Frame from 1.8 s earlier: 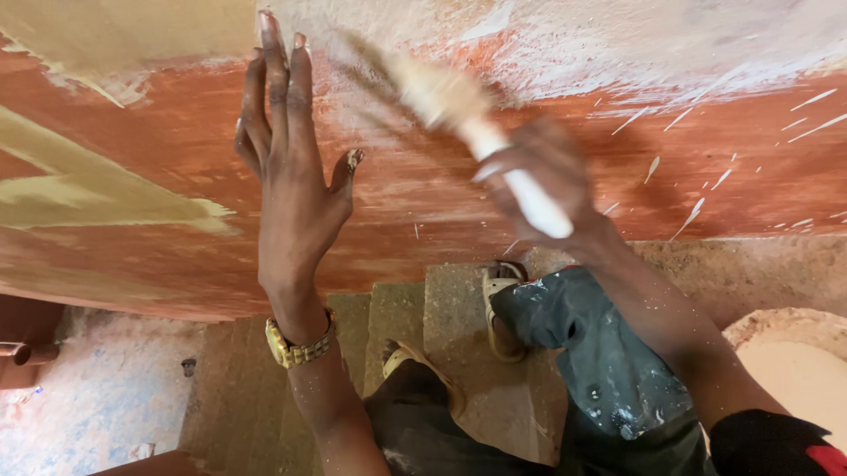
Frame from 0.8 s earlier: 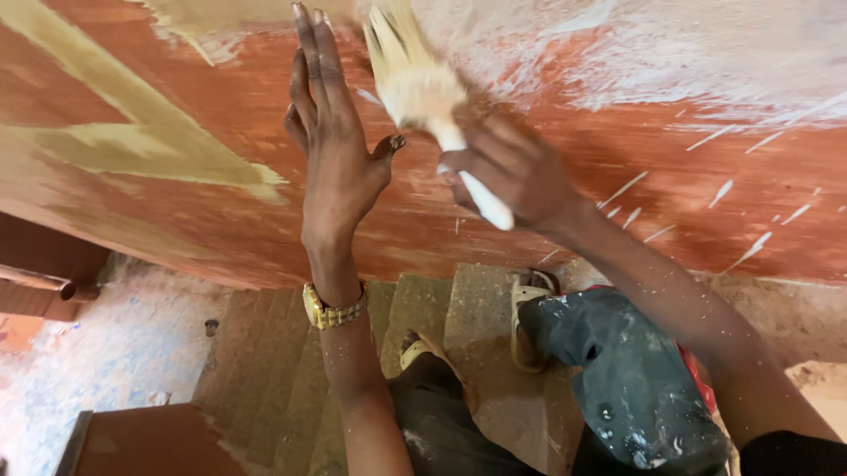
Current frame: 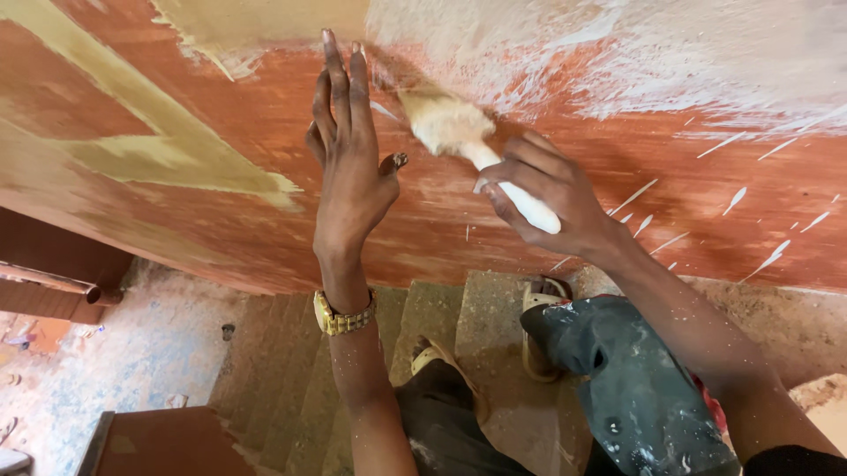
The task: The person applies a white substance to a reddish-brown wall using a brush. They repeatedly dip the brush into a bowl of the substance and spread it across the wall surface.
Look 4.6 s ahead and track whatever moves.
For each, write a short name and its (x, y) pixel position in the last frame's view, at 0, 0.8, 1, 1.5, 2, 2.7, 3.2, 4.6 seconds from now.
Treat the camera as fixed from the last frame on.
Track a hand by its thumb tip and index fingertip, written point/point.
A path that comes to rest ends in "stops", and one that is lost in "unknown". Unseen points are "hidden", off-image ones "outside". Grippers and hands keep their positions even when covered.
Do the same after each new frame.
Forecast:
white-handled paintbrush: (474, 148) (486, 114) (479, 108) (499, 92) (456, 140) (482, 123) (452, 177) (445, 154)
left hand: (387, 154)/(355, 59) (363, 155)/(332, 54) (357, 154)/(328, 50) (342, 150)/(322, 49) (348, 119)/(341, 88) (358, 106)/(347, 78) (354, 125)/(344, 58) (347, 149)/(342, 59)
right hand: (488, 188)/(486, 182) (493, 185)/(490, 172) (488, 182)/(486, 168) (492, 174)/(497, 157) (465, 197)/(462, 177) (485, 176)/(482, 155) (459, 212)/(451, 192) (457, 209)/(450, 188)

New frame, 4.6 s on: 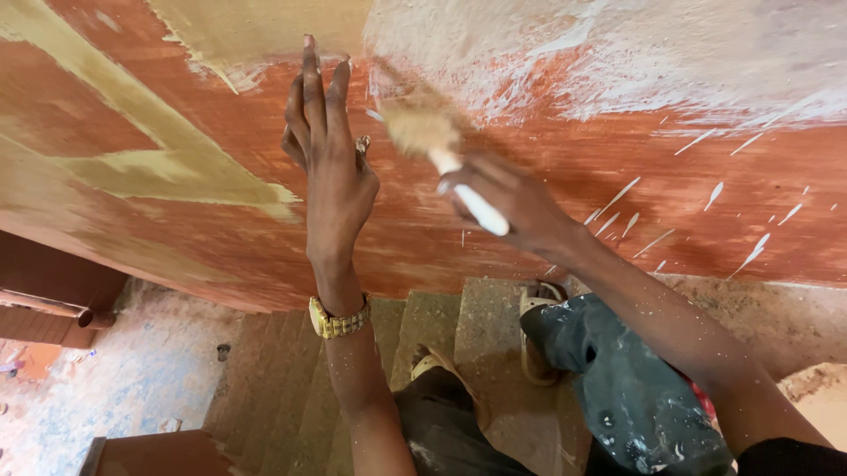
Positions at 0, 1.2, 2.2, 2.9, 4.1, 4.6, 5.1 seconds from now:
white-handled paintbrush: (441, 155) (417, 188) (474, 105) (440, 159) (432, 172) (424, 151) (494, 98)
left hand: (347, 153)/(343, 68) (351, 143)/(324, 64) (357, 158)/(327, 71) (350, 158)/(325, 72) (356, 147)/(309, 62) (349, 147)/(296, 64) (338, 141)/(279, 67)
right hand: (453, 207)/(446, 186) (432, 229)/(415, 204) (466, 172)/(466, 156) (459, 215)/(450, 193) (454, 218)/(444, 198) (445, 205)/(435, 186) (482, 166)/(487, 151)

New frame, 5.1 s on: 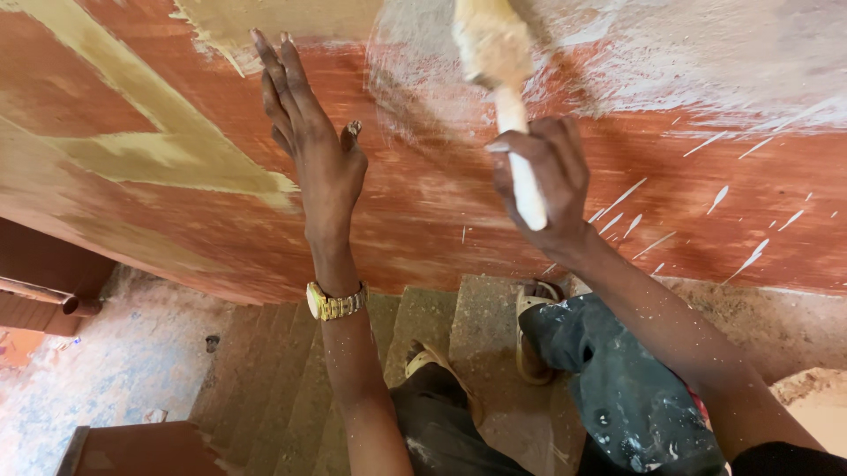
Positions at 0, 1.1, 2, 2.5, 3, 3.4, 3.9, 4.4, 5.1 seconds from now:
white-handled paintbrush: (507, 90) (476, 121) (461, 103) (501, 84) (450, 127) (461, 163) (550, 103) (561, 106) (548, 109)
left hand: (344, 129)/(289, 48) (353, 138)/(327, 44) (351, 136)/(323, 43) (348, 133)/(330, 46) (344, 132)/(331, 41) (361, 132)/(348, 49) (386, 133)/(357, 37) (389, 136)/(343, 41) (403, 135)/(364, 32)
right hand: (491, 159)/(497, 143) (480, 179)/(482, 166) (459, 174)/(462, 153) (486, 151)/(489, 138) (461, 180)/(457, 165) (473, 207)/(467, 187) (542, 167)/(542, 153) (536, 180)/(542, 161) (543, 168)/(573, 129)

